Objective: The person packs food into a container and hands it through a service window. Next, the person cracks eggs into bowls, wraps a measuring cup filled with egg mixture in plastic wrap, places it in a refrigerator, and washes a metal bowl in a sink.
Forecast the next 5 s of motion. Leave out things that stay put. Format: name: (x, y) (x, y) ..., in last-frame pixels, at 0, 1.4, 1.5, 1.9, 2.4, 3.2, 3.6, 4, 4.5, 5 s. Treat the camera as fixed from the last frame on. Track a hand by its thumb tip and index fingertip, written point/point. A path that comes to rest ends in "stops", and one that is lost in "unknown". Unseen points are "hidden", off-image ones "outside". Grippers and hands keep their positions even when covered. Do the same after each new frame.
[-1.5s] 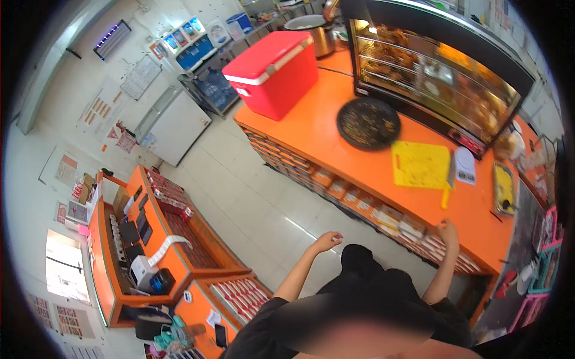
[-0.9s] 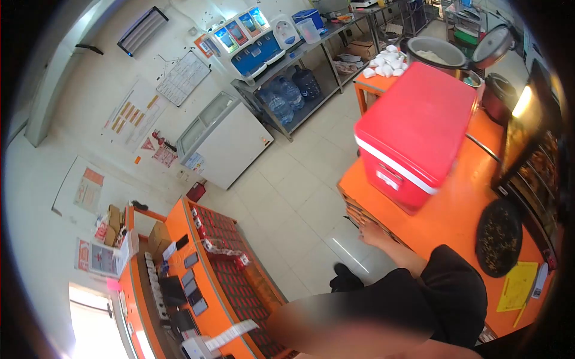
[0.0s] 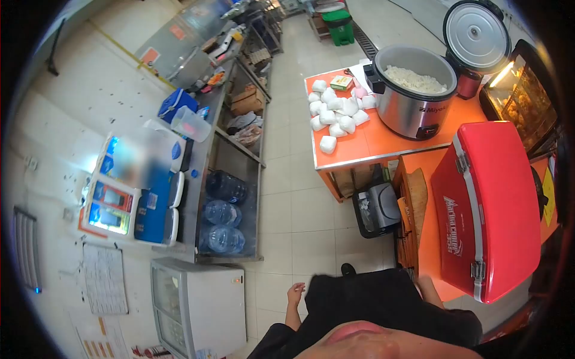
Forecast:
white and orange snack box: (341, 83) (375, 126) (405, 171) (449, 350) hidden hidden hidden hidden hidden hidden
left hand: (302, 281)/(303, 280) (333, 120)/(353, 92) (347, 166)/(385, 136) outside unknown
right hand: (404, 274)/(408, 266) (304, 99)/(325, 70) (333, 161)/(355, 128) unknown

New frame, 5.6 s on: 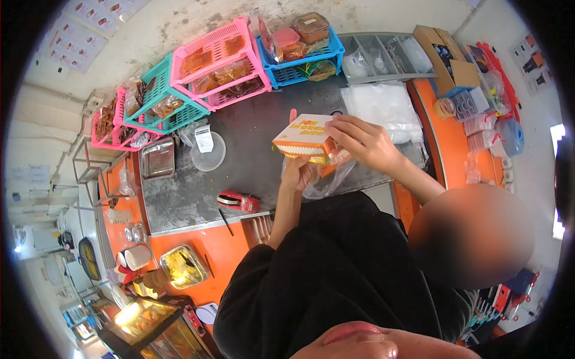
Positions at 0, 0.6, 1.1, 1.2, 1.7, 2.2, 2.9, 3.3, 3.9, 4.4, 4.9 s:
white and orange snack box: (305, 138) (356, 145) (226, 238) (214, 254) (195, 249) (239, 201) (312, 150) (337, 144) (337, 140) (324, 154) (328, 149)
clear plastic bag with orange food box and cup: (329, 172) (329, 172) (329, 172) (329, 172) (329, 172) (329, 172) (326, 162) (326, 155) (325, 154) (323, 160) (322, 158)
left hand: (313, 153)/(293, 112) (361, 166)/(332, 131) (219, 244)/(207, 243) (208, 262)/(198, 262) (182, 258)/(182, 257) (218, 207)/(207, 194) (307, 174)/(301, 166) (312, 171)/(303, 145) (305, 161)/(294, 139) (316, 169)/(308, 157) (328, 163)/(317, 150)
right hand: (342, 146)/(330, 127) (365, 130)/(358, 124) (248, 207)/(248, 201) (242, 207)/(243, 202) (241, 224)/(247, 228) (242, 208)/(243, 201) (312, 133)/(303, 143) (333, 134)/(337, 131) (361, 136)/(357, 124) (331, 152)/(326, 137) (320, 141)/(318, 138)

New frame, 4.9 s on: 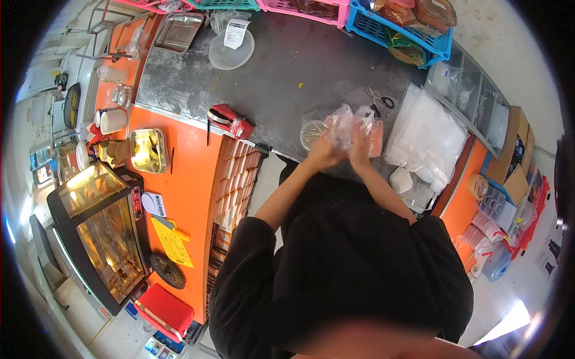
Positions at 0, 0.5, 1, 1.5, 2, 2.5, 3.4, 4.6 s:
white and orange snack box: (355, 135) (354, 131) (354, 128) (343, 105) stops
clear plastic bag with orange food box and cup: (342, 134) (351, 158) (345, 123) (341, 112) (337, 115) stops
thin translucent cable tie: hidden hidden hidden hidden hidden (396, 92) (345, 124) (337, 127)
left hand: (344, 148)/(344, 127) (360, 154)/(361, 143) (374, 117)/(374, 115) (359, 125)/(360, 114) (344, 128)/(349, 117) (341, 109)/(335, 109) (347, 115)/(341, 106) (338, 115)/(338, 109)
right hand: (354, 123)/(354, 117) (297, 126)/(291, 124) (384, 114)/(379, 112) (457, 89)/(459, 87) (446, 81)/(450, 81) (395, 106)/(393, 103) (341, 118)/(351, 116) (337, 131)/(347, 123)

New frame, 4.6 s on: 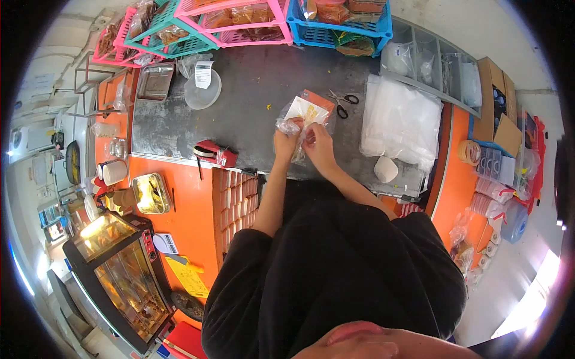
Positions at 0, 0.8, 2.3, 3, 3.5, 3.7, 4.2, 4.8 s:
white paper receipt: (203, 74) (203, 74) (203, 74) (206, 74) (163, 103) (170, 159) (213, 190) (194, 201)
left hand: (301, 124)/(300, 119) (302, 124)/(300, 121) (296, 128)/(293, 122) (204, 70)/(194, 65) (156, 100)/(156, 97) (159, 158)/(158, 152) (202, 189)/(202, 181) (191, 204)/(184, 193)
right hand: (303, 139)/(309, 128) (308, 124)/(317, 115) (315, 122)/(310, 114) (215, 164)/(218, 155) (230, 164)/(232, 159) (241, 164)/(243, 161) (192, 174)/(189, 171) (230, 164)/(232, 164)

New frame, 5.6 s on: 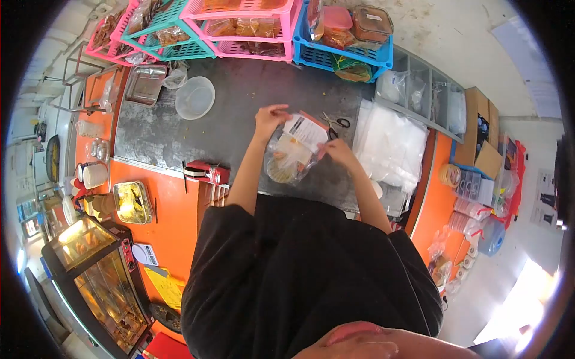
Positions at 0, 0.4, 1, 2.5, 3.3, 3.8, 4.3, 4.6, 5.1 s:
white and orange snack box: (295, 146) (295, 146) (351, 174) hidden hidden hidden hidden hidden hidden
clear plastic bag with orange food box and cup: (296, 150) (296, 150) (359, 192) (500, 319) (500, 319) (500, 319) hidden hidden hidden
white paper receipt: (306, 132) (305, 131) (362, 172) hidden hidden hidden hidden hidden hidden
paper-wrapped rice ball: (376, 189) (376, 189) (376, 189) hidden (374, 187) (401, 291) (305, 352) outside outside
left hand: (290, 113)/(288, 105) (280, 125)/(277, 118) (292, 171)/(299, 165) (402, 208)/(402, 195) (380, 197)/(380, 176) (396, 294)/(410, 292) outside outside outside
right hand: (321, 140)/(322, 148) (323, 140)/(327, 140) (336, 199)/(334, 190) (511, 316)/(512, 316) (468, 269)/(469, 265) (401, 292)/(405, 287) outside/(314, 353) outside outside

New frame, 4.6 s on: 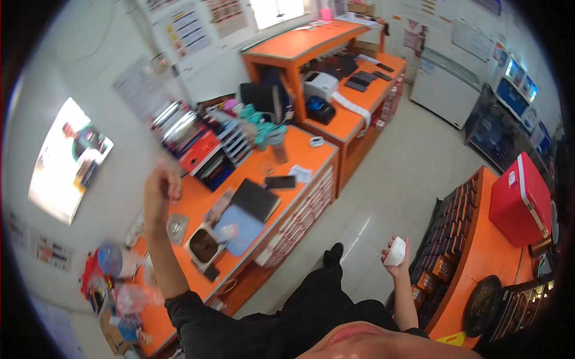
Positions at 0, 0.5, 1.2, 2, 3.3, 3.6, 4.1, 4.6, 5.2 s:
paper-wrapped rice ball: (395, 252) (450, 212) (445, 102) (415, 78) (488, 126) (497, 141) hidden hidden (537, 174)
long strip of printed labels: (354, 108) (354, 108) (361, 94) (366, 47) (471, 112) (506, 161) (493, 198) (489, 203) hidden
left hand: (154, 158)/(165, 189) (352, 97)/(341, 104) (355, 99)/(351, 101) (356, 47)/(355, 45) (476, 114)/(478, 114) (507, 160)/(508, 157) (491, 203)/(493, 204) (483, 199)/(482, 200) (506, 163)/(504, 164)
right hand: (408, 238)/(393, 235) (452, 212)/(446, 208) (447, 103)/(443, 106) (417, 81)/(413, 85) (488, 142)/(486, 140) (489, 158)/(489, 155) (486, 164)/(486, 163) (488, 169)/(487, 168) (533, 185)/(530, 188)

